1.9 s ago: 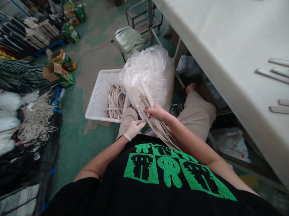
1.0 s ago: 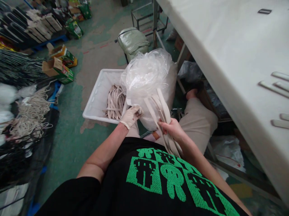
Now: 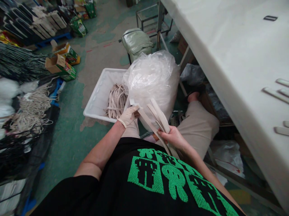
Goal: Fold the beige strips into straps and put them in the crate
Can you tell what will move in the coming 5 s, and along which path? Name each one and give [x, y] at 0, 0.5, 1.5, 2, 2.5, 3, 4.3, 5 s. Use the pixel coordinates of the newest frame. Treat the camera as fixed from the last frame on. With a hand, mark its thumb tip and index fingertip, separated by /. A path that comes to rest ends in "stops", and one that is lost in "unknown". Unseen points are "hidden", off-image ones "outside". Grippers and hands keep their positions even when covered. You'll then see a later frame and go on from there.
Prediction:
bundle of beige strips: [164, 127] [164, 126] [148, 127] [145, 127] [148, 128] [151, 128] [171, 127] [190, 111]
single beige strip: [150, 125] [151, 124] [133, 123] [132, 129] [133, 124] [137, 124] [143, 134] [149, 145]
right hand: [157, 133]/[158, 133] [157, 133]/[159, 133] [144, 136]/[148, 137] [139, 136]/[143, 136] [144, 137]/[148, 139] [147, 138]/[150, 140] [154, 136]/[154, 136] [179, 109]/[170, 105]

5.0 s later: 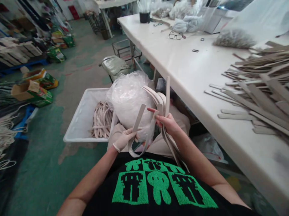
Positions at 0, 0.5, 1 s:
bundle of beige strips: [163, 114] [159, 119] [178, 107]
single beige strip: [138, 153] [147, 134] [144, 138]
left hand: [138, 133]/[141, 130] [151, 131]/[152, 129] [136, 146]/[142, 146]
right hand: [154, 114]/[149, 112] [146, 125]/[145, 126] [168, 107]/[167, 107]

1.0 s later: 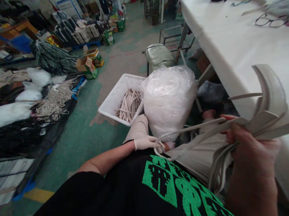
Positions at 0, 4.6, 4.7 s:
bundle of beige strips: [251, 127] [222, 145] [222, 144]
right hand: [228, 121]/[228, 120] [216, 146]/[216, 150] [216, 146]/[216, 150]

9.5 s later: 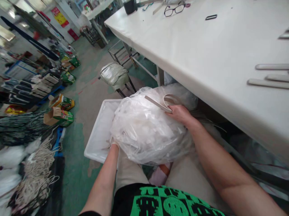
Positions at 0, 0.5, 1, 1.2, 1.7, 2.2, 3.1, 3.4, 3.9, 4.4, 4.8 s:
bundle of beige strips: [167, 106] [197, 119] [255, 201] [217, 182] [210, 181] outside [211, 193] outside [241, 209] [191, 195] [176, 177]
single beige strip: hidden hidden hidden hidden [199, 188] outside [190, 182] hidden hidden hidden hidden
clear plastic sleeve: hidden hidden hidden hidden hidden hidden hidden hidden [143, 142] [154, 181] [153, 172]
right hand: [166, 112]/[167, 112] [200, 130]/[197, 125] [240, 215]/[223, 191] [208, 205]/[206, 198] [204, 207]/[210, 210] outside [201, 212]/[203, 214] outside outside [183, 215]/[171, 200] [165, 189]/[159, 176]

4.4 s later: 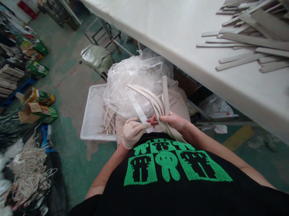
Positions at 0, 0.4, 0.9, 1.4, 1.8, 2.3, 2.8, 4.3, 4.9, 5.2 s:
bundle of beige strips: [163, 111] [155, 108] [160, 105] [185, 116] [180, 114] [177, 111] [180, 110] [133, 123] [133, 121] [142, 120]
single beige strip: hidden hidden hidden [168, 115] [164, 113] [165, 114] [168, 116] [125, 133] [128, 128] [133, 129]
clear plastic sleeve: [142, 117] [141, 113] [143, 113] [148, 102] [151, 101] [154, 104] [156, 104] [108, 126] [116, 128] [114, 126]
left hand: [144, 127]/[147, 127] [141, 126]/[142, 123] [151, 121]/[152, 122] [147, 95]/[149, 100] [152, 96]/[152, 100] [159, 102]/[158, 105] [167, 115]/[166, 115] [115, 129]/[115, 127] [125, 127]/[125, 125] [120, 126]/[120, 124]
right hand: [158, 118]/[153, 121] [148, 113]/[146, 114] [154, 113]/[152, 114] [176, 125]/[177, 129] [173, 123]/[174, 127] [171, 120]/[172, 124] [172, 123]/[171, 126] [134, 133]/[138, 135] [136, 130]/[140, 133] [143, 131]/[146, 134]

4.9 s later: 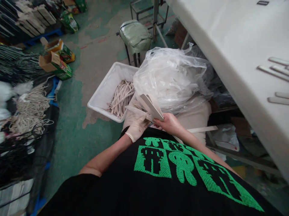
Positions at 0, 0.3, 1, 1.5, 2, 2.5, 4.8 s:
bundle of beige strips: [155, 112] [163, 115] [166, 114] [161, 112] [185, 121] [199, 103] [227, 118]
single beige strip: [147, 116] [150, 119] [155, 122] [151, 119] [147, 127] [153, 133] hidden
left hand: [144, 114]/[144, 111] [139, 111]/[140, 109] [146, 116]/[150, 115] [152, 119]/[155, 121] [122, 103]/[126, 100] [156, 120]/[158, 117] unknown
right hand: [154, 121]/[156, 126] [161, 125]/[161, 129] [160, 125]/[159, 122] [159, 124]/[159, 127] [175, 132]/[170, 134] [192, 99]/[179, 93] [212, 120]/[207, 117]

